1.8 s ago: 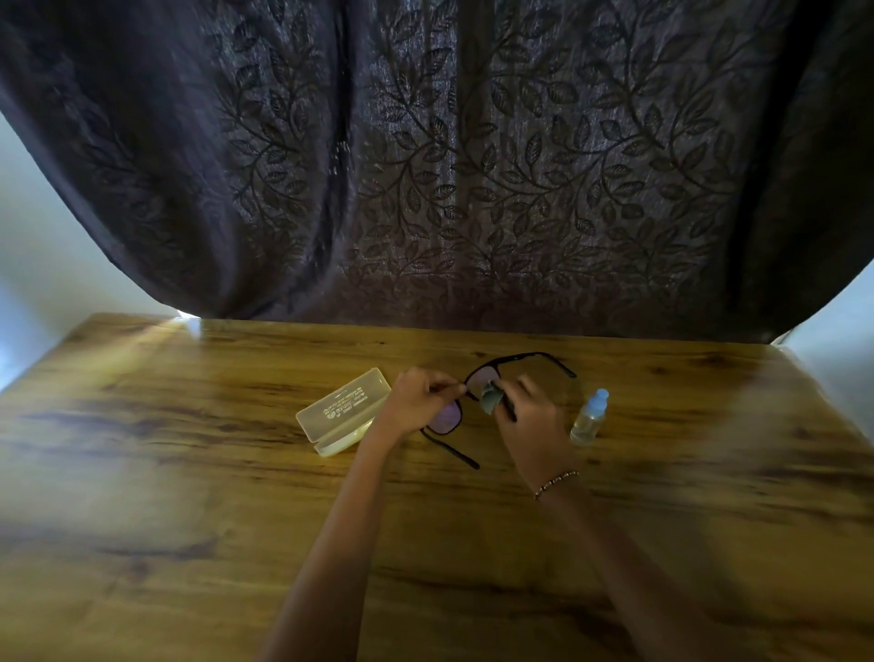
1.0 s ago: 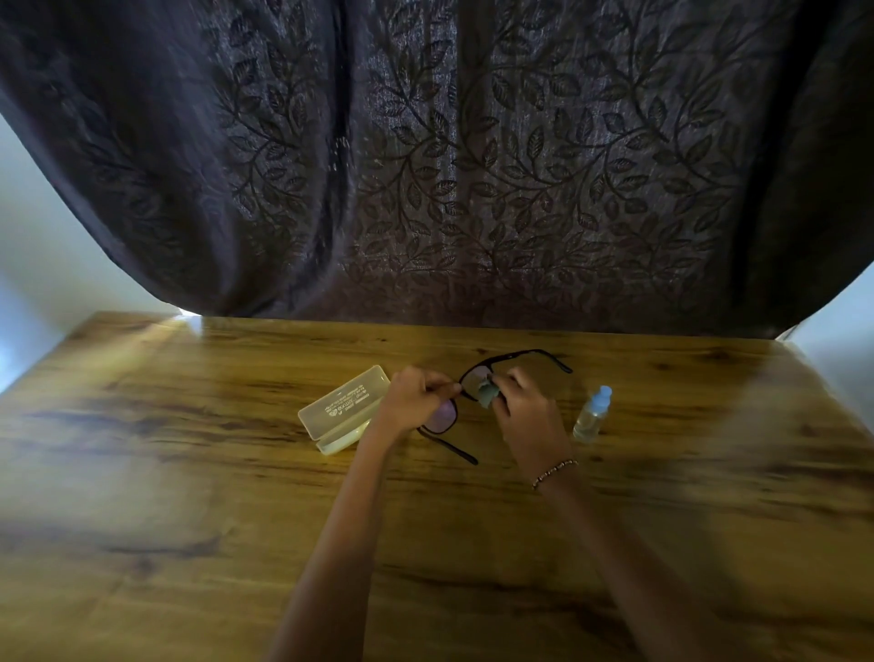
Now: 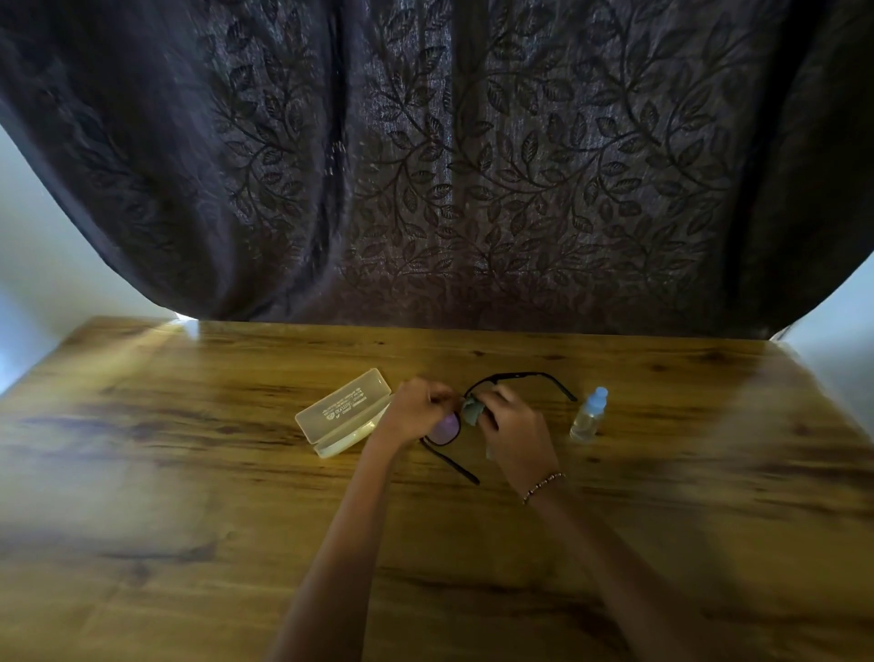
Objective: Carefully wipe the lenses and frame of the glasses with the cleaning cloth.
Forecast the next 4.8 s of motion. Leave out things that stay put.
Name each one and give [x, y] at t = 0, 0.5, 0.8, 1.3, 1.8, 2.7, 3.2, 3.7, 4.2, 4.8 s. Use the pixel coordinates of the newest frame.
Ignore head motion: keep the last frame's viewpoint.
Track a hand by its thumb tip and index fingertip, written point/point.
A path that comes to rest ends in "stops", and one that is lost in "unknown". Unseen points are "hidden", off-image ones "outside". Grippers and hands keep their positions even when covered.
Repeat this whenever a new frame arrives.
black-framed glasses: [462, 404] [463, 403] [462, 404] [456, 394] [455, 384] [465, 365] [463, 373] [462, 361] [460, 359] [452, 364]
grey-green cleaning cloth: [472, 411] [477, 397] [471, 410] [480, 435] [477, 430] [511, 400] [484, 366] [510, 355] [491, 355] [469, 358]
left hand: [456, 401]/[466, 403] [460, 402]/[468, 401] [456, 401]/[465, 404] [448, 387]/[448, 385] [436, 377]/[439, 373] [465, 367]/[460, 354] [468, 373]/[466, 359] [454, 360]/[450, 350] stops
right hand: [483, 406]/[475, 395] [489, 399]/[482, 384] [483, 407]/[475, 393] [478, 415]/[472, 400] [460, 403]/[455, 396] [502, 373]/[508, 365] [495, 379]/[479, 355] [517, 364]/[510, 355] [508, 362]/[492, 348] [480, 371]/[470, 350]

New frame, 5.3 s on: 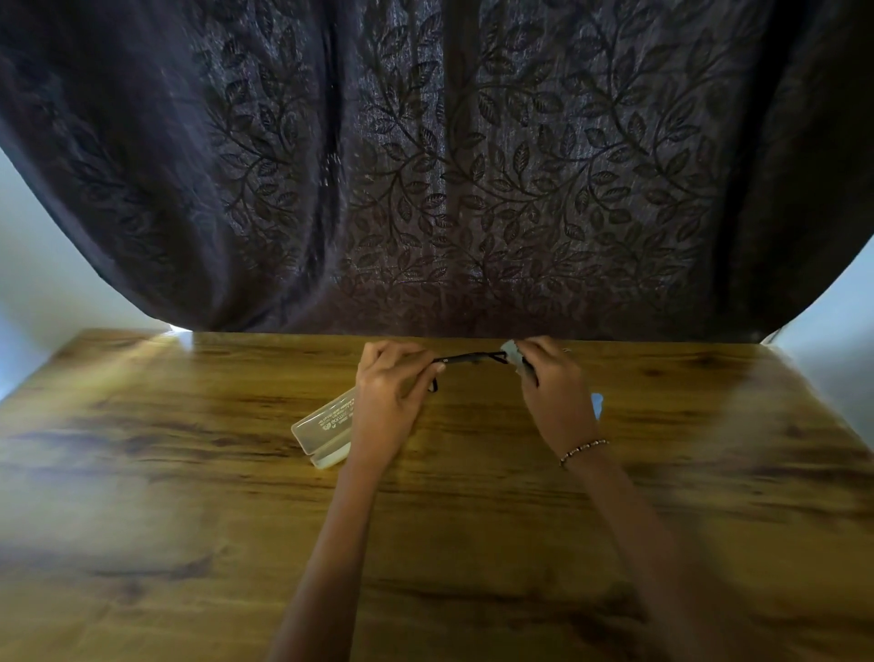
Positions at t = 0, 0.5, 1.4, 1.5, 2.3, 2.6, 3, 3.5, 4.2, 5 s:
black-framed glasses: [451, 362] [437, 359] [446, 373] [437, 370] [467, 336] [473, 335] [456, 335] [474, 352] [474, 367] [440, 369]
grey-green cleaning cloth: [515, 355] [520, 360] [491, 371] [503, 369] [530, 372] [492, 382] [495, 380] [500, 358] [497, 353] [490, 396]
left hand: [440, 364]/[437, 352] [423, 361]/[418, 351] [432, 365]/[438, 343] [403, 362]/[411, 333] [438, 361]/[447, 362] [465, 365]/[463, 361] [467, 370]/[465, 376] [461, 349]/[468, 326] [467, 361]/[474, 350] [449, 359]/[447, 356]
right hand: [521, 367]/[514, 346] [521, 368]/[521, 347] [494, 366]/[478, 347] [502, 360]/[493, 342] [516, 358]/[523, 359] [476, 363]/[481, 370] [476, 355]/[476, 367] [486, 356]/[483, 368] [480, 359]/[489, 342] [486, 377]/[482, 376]

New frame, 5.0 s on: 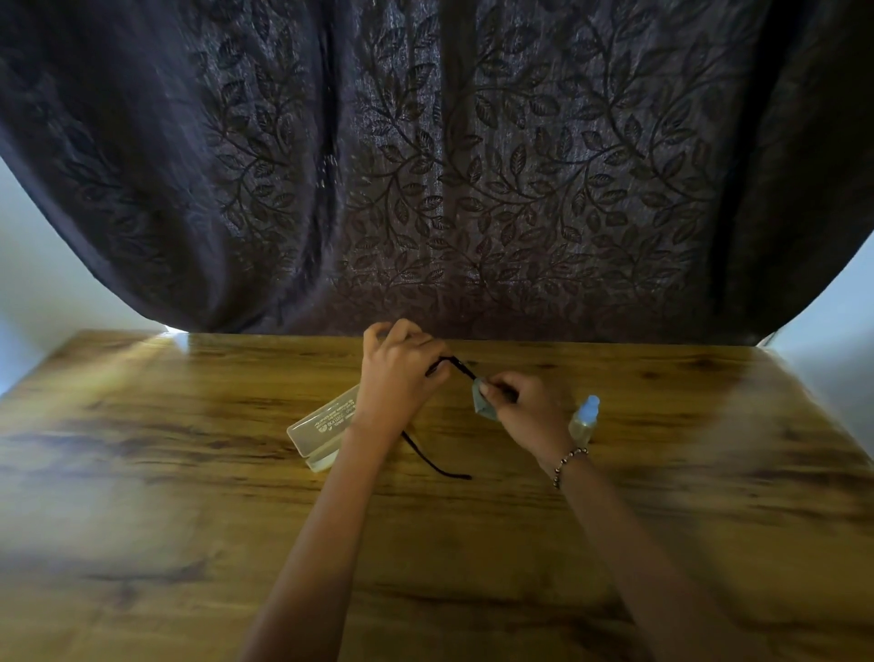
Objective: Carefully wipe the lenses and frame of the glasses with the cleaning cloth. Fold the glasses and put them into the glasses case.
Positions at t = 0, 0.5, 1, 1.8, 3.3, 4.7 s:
black-framed glasses: [437, 371] [433, 366] [429, 367] [394, 398] [438, 410] [472, 413]
grey-green cleaning cloth: [486, 399] [481, 388] [468, 386] [496, 389] [513, 448] [527, 463]
left hand: [445, 362]/[444, 358] [443, 358]/[441, 352] [439, 361]/[436, 354] [407, 349]/[412, 341] [390, 381]/[399, 392] [428, 393]/[427, 393]
right hand: [483, 380]/[479, 379] [478, 370]/[475, 370] [466, 366]/[465, 368] [491, 375]/[490, 371] [526, 433]/[510, 423] [517, 399]/[521, 389]

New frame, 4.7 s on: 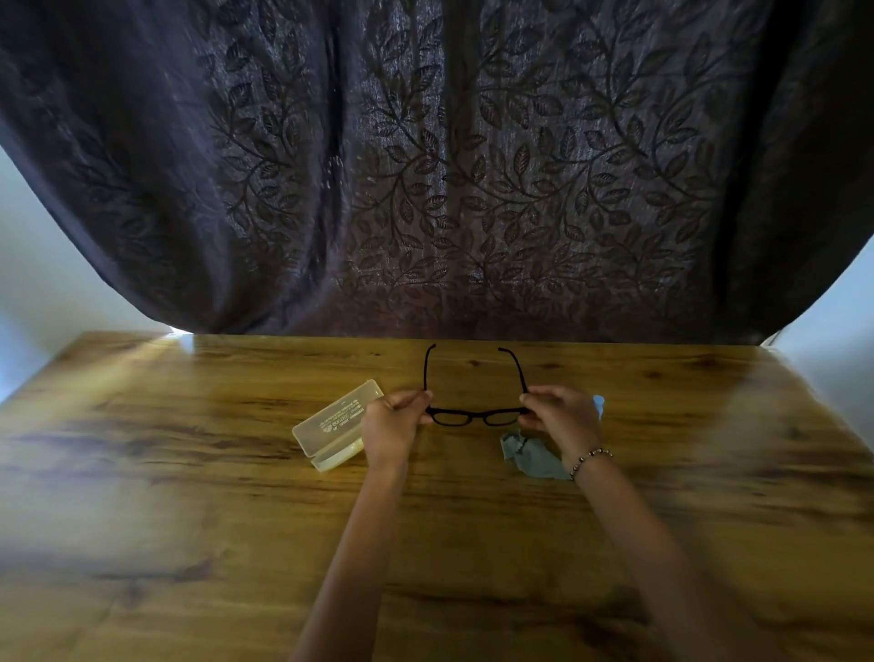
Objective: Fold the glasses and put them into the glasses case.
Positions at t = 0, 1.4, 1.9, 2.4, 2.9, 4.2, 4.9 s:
black-framed glasses: [477, 412] [481, 420] [479, 423] [462, 431] [425, 464] [420, 480] [420, 480]
translucent hinged glasses case: [337, 424] [337, 424] [337, 424] [337, 424] [337, 424] [308, 426] [378, 397]
left hand: [433, 392]/[432, 392] [447, 411]/[449, 409] [444, 409]/[444, 410] [417, 418]/[417, 420] [379, 463]/[371, 469] [305, 451]/[307, 443] [376, 420]/[375, 397]
right hand: [522, 398]/[526, 388] [523, 400]/[522, 391] [516, 401]/[504, 404] [499, 410]/[498, 412] [460, 448]/[458, 441] [399, 403]/[398, 406] [462, 421]/[465, 415]

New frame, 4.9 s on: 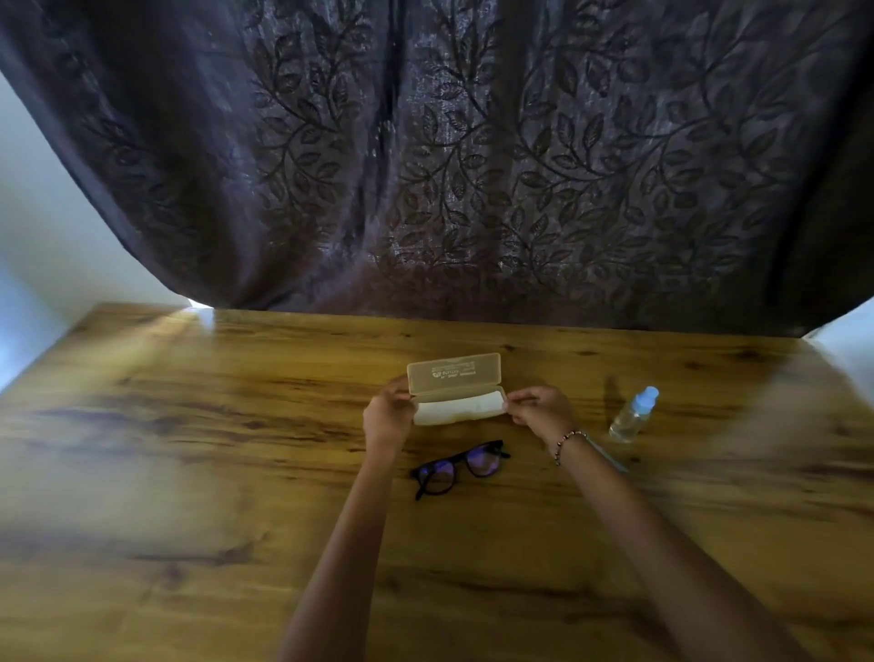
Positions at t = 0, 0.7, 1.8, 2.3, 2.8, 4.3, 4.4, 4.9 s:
black-framed glasses: [459, 467] [459, 466] [457, 397] [456, 400] [457, 403] [450, 402] stops
right hand: [502, 408]/[505, 402] [494, 446]/[487, 434] [493, 387]/[490, 382] [490, 394]/[492, 388] [494, 396]/[493, 390] [475, 415]/[485, 394] [476, 414]/[484, 393] [471, 414]/[489, 379]

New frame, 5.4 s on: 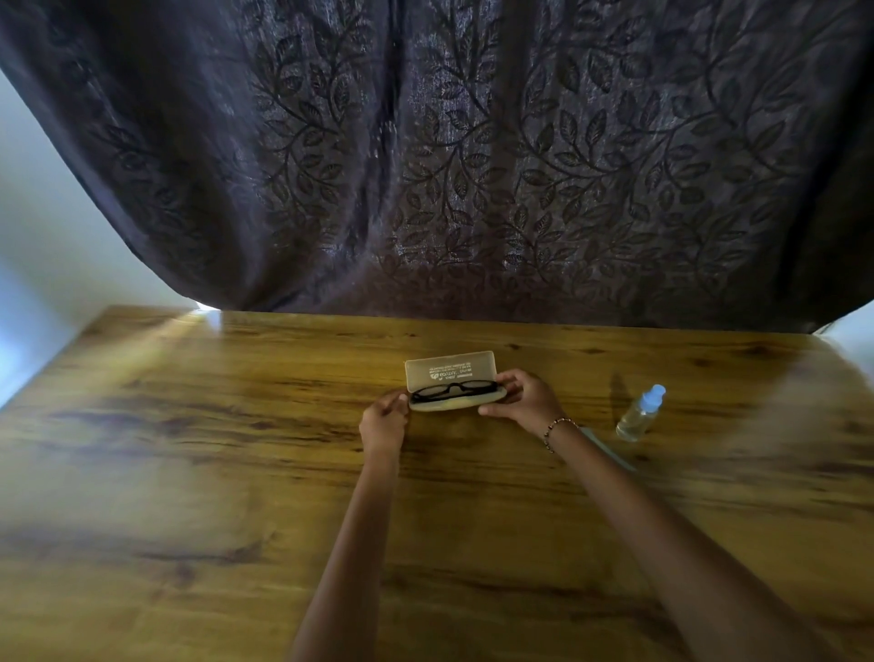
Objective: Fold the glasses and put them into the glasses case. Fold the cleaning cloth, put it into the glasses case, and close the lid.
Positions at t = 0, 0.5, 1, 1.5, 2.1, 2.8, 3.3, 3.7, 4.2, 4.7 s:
black-framed glasses: [453, 390] [451, 392] [450, 392] [452, 393] [452, 390] [473, 408] stops
grey-green cleaning cloth: [602, 448] [602, 448] [602, 448] [602, 448] [602, 448] [602, 448] [606, 447] [621, 442] [636, 430] [616, 403]
left hand: [401, 398]/[400, 395] [409, 393]/[403, 396] [421, 400]/[410, 393] [420, 402]/[407, 393] [414, 398]/[406, 391] [512, 424]/[511, 409] [536, 397]/[529, 390] [518, 373]/[525, 375] [514, 345]/[515, 343] [499, 380]/[513, 383]
right hand: [478, 412]/[494, 380] [481, 384]/[487, 379] [477, 390]/[481, 381] [479, 394]/[479, 383] [485, 387]/[489, 370] [551, 419]/[545, 415] [551, 382]/[545, 373] [547, 384]/[543, 363] [532, 379]/[523, 369] [544, 361]/[537, 338]

